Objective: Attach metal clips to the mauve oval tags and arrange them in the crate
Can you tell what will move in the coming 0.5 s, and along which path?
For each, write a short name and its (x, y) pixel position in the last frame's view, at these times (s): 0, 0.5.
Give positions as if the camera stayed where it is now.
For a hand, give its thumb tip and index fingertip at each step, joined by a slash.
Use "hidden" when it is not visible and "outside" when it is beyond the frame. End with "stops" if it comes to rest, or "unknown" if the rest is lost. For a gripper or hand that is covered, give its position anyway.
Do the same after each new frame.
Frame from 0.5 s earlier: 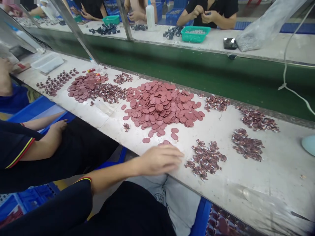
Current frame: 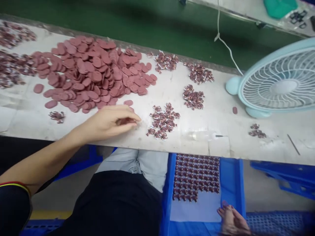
left hand: (135, 125)/(140, 124) (118, 120)/(126, 115)

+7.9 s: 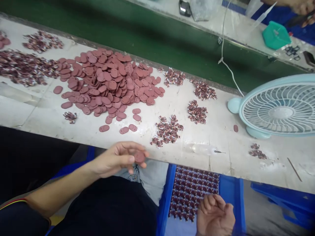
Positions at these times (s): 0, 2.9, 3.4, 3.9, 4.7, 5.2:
mauve oval tag: (139, 157) (143, 158) (146, 160) (151, 163) (153, 162) hidden
small metal clip: hidden hidden (163, 164) (156, 162) (160, 160) hidden
left hand: (136, 158)/(143, 152) (140, 158)/(149, 154) (143, 162)/(153, 155) (146, 170)/(150, 161) (149, 168)/(152, 167) (123, 130)/(125, 128)
right hand: (224, 197)/(211, 196) (152, 147)/(160, 143) (161, 164)/(166, 159) (151, 165)/(156, 164) (155, 164)/(160, 162) unknown

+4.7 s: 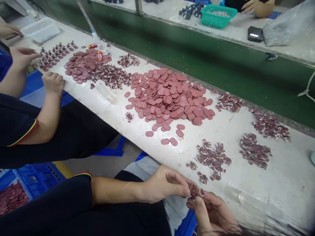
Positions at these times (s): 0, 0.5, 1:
mauve oval tag: (165, 142) (166, 141) (171, 152)
left hand: (194, 200)/(191, 196) (166, 142)/(166, 140) (168, 151)/(170, 147)

